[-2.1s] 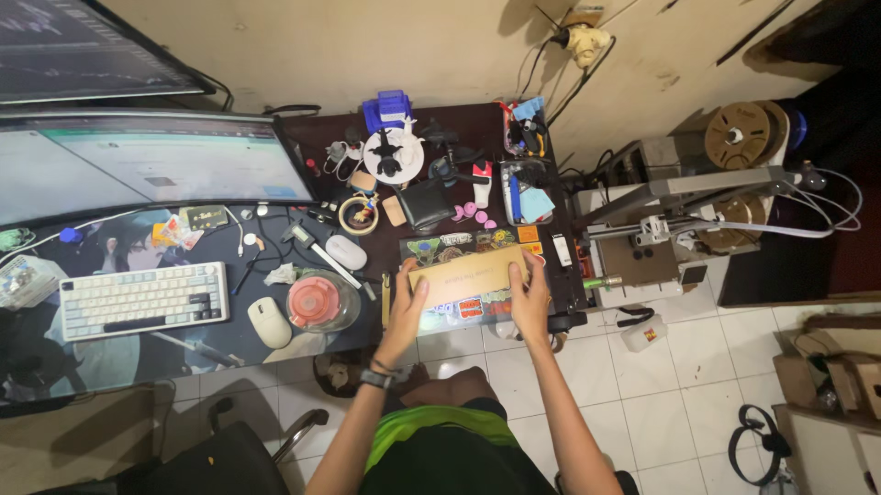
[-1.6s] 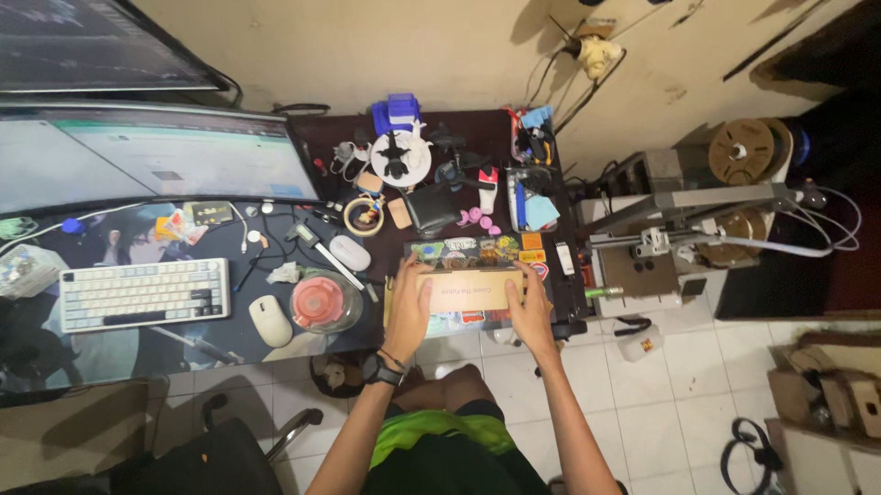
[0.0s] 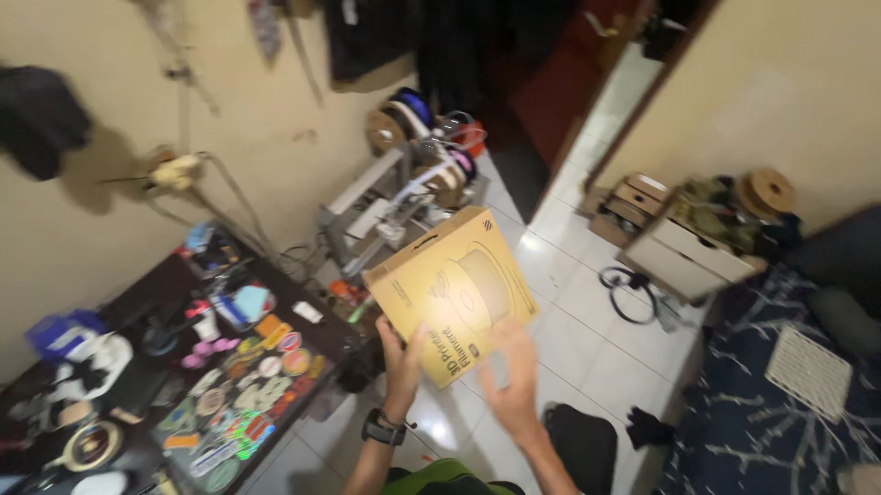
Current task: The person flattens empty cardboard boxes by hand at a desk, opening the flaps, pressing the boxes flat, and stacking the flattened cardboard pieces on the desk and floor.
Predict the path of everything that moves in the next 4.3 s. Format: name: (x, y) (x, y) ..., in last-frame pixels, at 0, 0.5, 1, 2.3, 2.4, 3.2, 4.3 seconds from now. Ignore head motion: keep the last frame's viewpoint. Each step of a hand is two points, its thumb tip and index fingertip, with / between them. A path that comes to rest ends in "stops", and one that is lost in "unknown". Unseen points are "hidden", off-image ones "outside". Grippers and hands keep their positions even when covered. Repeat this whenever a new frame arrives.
cardboard 3D printer filament box: (452, 296) (554, 304) (607, 201) (660, 172) (658, 175) (683, 150) (632, 150)
left hand: (425, 326)/(403, 307) (500, 284)/(499, 272) (582, 215)/(561, 203) (629, 159)/(619, 160) (630, 161)/(619, 160) (664, 137)/(656, 133) (726, 169)/(715, 171)
right hand: (483, 358)/(495, 329) (614, 327)/(602, 317) (662, 236)/(661, 234) (701, 187)/(704, 189) (701, 186)/(701, 190) (709, 150)/(713, 154) (772, 159)/(763, 162)

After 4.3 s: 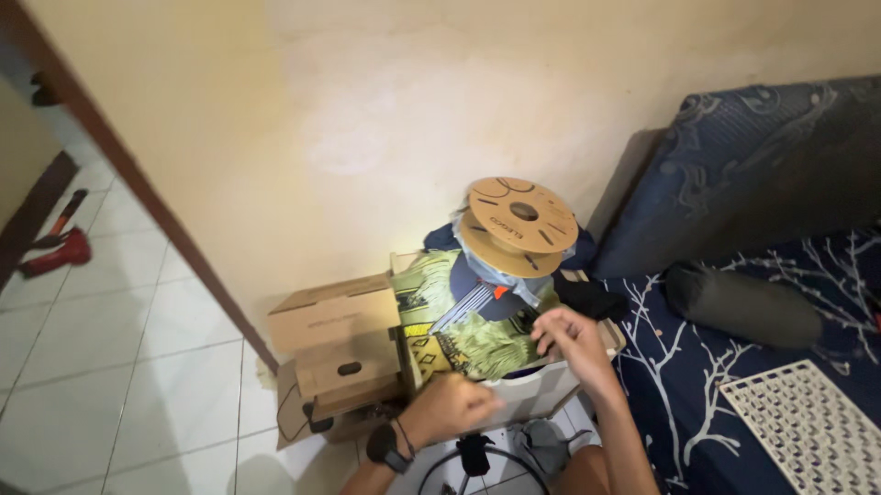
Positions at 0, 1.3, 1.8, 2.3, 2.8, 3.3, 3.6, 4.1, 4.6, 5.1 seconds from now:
empty cardboard filament spool: (519, 224) outside outside outside outside outside outside outside outside outside
left hand: (499, 406)/(484, 412) outside outside outside/(485, 487) outside/(495, 484) outside/(513, 463) outside/(523, 490) outside/(537, 425) outside/(553, 427) outside/(589, 435)
right hand: (544, 322)/(536, 329) outside outside outside outside outside/(702, 465) outside outside outside/(660, 466) (640, 440)/(618, 417)

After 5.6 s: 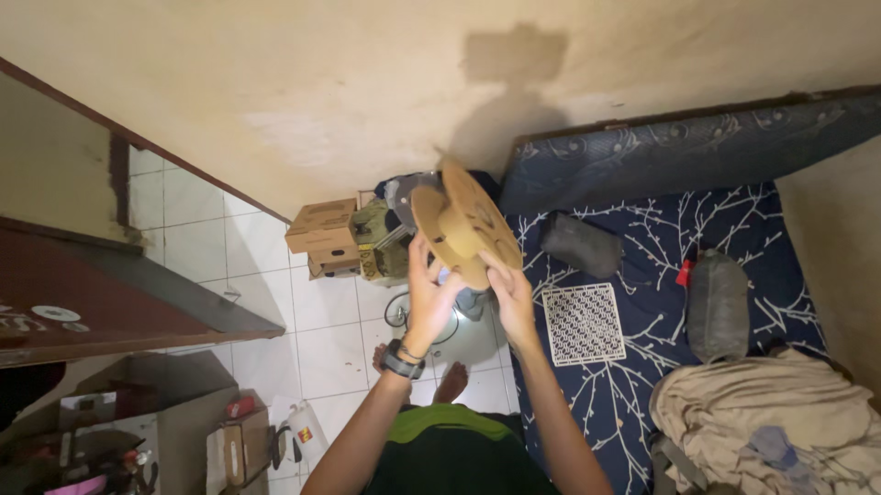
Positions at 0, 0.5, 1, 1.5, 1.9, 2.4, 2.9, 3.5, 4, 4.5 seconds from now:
cardboard 3D printer filament box: (322, 226) (322, 226) (322, 226) (322, 226) (322, 226) (322, 226) (379, 245) (388, 239) (392, 236) (322, 298)
empty cardboard filament spool: (465, 226) (456, 276) (452, 236) (456, 162) (460, 204) stops
left hand: (457, 272)/(428, 226) (409, 303)/(416, 281) (429, 276)/(418, 255) (434, 209)/(428, 189) (413, 244)/(411, 237) (388, 304)/(393, 298) (373, 300)/(374, 294) (349, 302)/(347, 292) (355, 292)/(335, 276) (303, 393)/(251, 387)
right hand: (494, 272)/(489, 262) (501, 310)/(498, 297) (490, 283)/(492, 274) (487, 226)/(502, 206) (477, 236)/(479, 228) (418, 269)/(413, 273) (411, 236)/(407, 259) (443, 256)/(431, 261) (453, 264)/(446, 261) (378, 326)/(363, 313)

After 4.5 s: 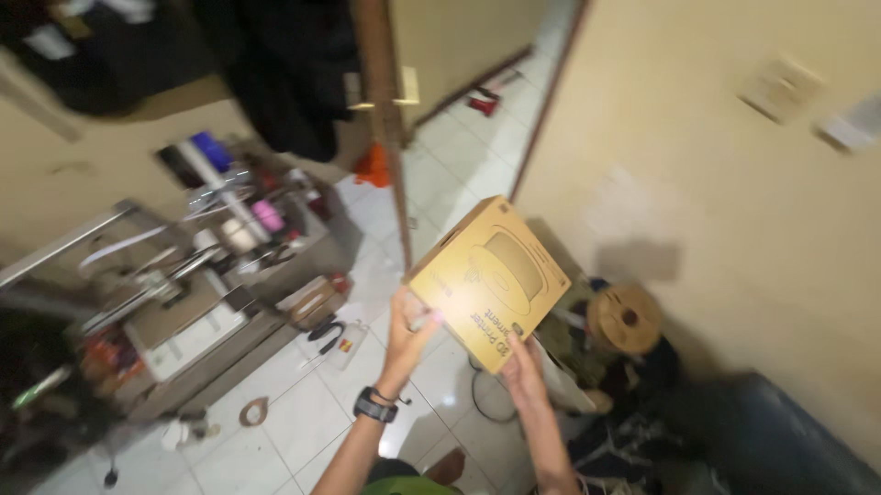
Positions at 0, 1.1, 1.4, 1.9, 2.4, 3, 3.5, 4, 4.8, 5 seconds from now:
cardboard 3D printer filament box: (489, 282) outside outside outside outside outside outside outside outside outside
left hand: (439, 318)/(413, 283) outside outside outside outside outside outside outside outside outside
right hand: (513, 334)/(508, 317) outside/(105, 476) outside outside outside outside outside outside outside outside

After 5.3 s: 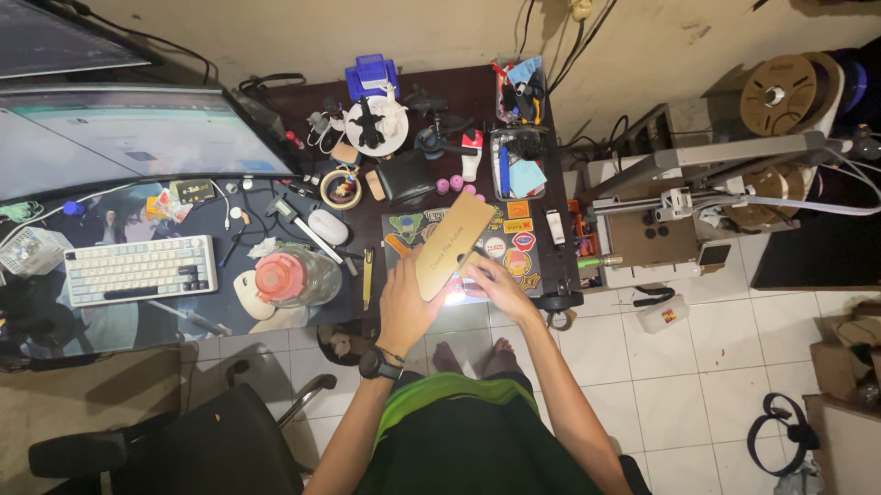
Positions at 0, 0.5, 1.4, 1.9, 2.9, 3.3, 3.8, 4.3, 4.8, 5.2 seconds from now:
cardboard 3D printer filament box: (454, 246) (455, 242) (459, 229) (454, 241) (442, 253) (427, 259) (446, 260) (456, 260) (491, 258) (464, 265)
left hand: (453, 284)/(422, 245) (454, 285)/(420, 246) (457, 257)/(449, 238) (452, 247)/(440, 226) (421, 303)/(400, 271) (357, 266)/(370, 255) (371, 247)/(380, 249) (400, 238)/(387, 213) (386, 238)/(394, 217) (413, 278)/(402, 242)
right hand: (471, 268)/(463, 265) (459, 257)/(484, 246) (478, 268)/(476, 256) (489, 268)/(481, 254) (481, 257)/(481, 245) (487, 258)/(505, 215) (523, 227)/(519, 243) (528, 230)/(526, 228) (578, 222)/(559, 227) (550, 217)/(530, 209)

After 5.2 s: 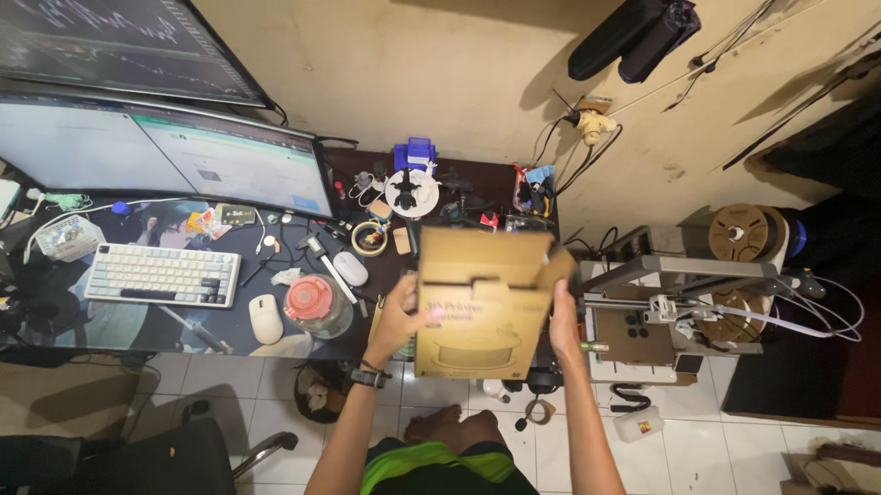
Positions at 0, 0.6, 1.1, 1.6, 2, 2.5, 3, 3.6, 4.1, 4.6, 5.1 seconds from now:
cardboard 3D printer filament box: (482, 309) (486, 281) (488, 275) (499, 273) (483, 270) (470, 272) (469, 276) (480, 281) (495, 269) (498, 270) (492, 290)
left hand: (439, 310)/(433, 279) (418, 263)/(443, 270) (427, 281)/(453, 278) (475, 304)/(451, 264) (492, 286)/(481, 258) (481, 284)/(462, 263) (477, 286)/(456, 269) (472, 286)/(465, 275) (450, 267)/(449, 266) (442, 294)/(447, 252) (480, 323)/(483, 305)
right hand: (560, 281)/(541, 276) (541, 313)/(574, 279) (519, 314)/(547, 286) (514, 312)/(540, 278) (496, 318)/(516, 285) (488, 315)/(506, 280) (495, 321)/(508, 274) (509, 310)/(510, 282) (509, 323)/(520, 316) (517, 321)/(514, 315) (517, 321)/(514, 315)

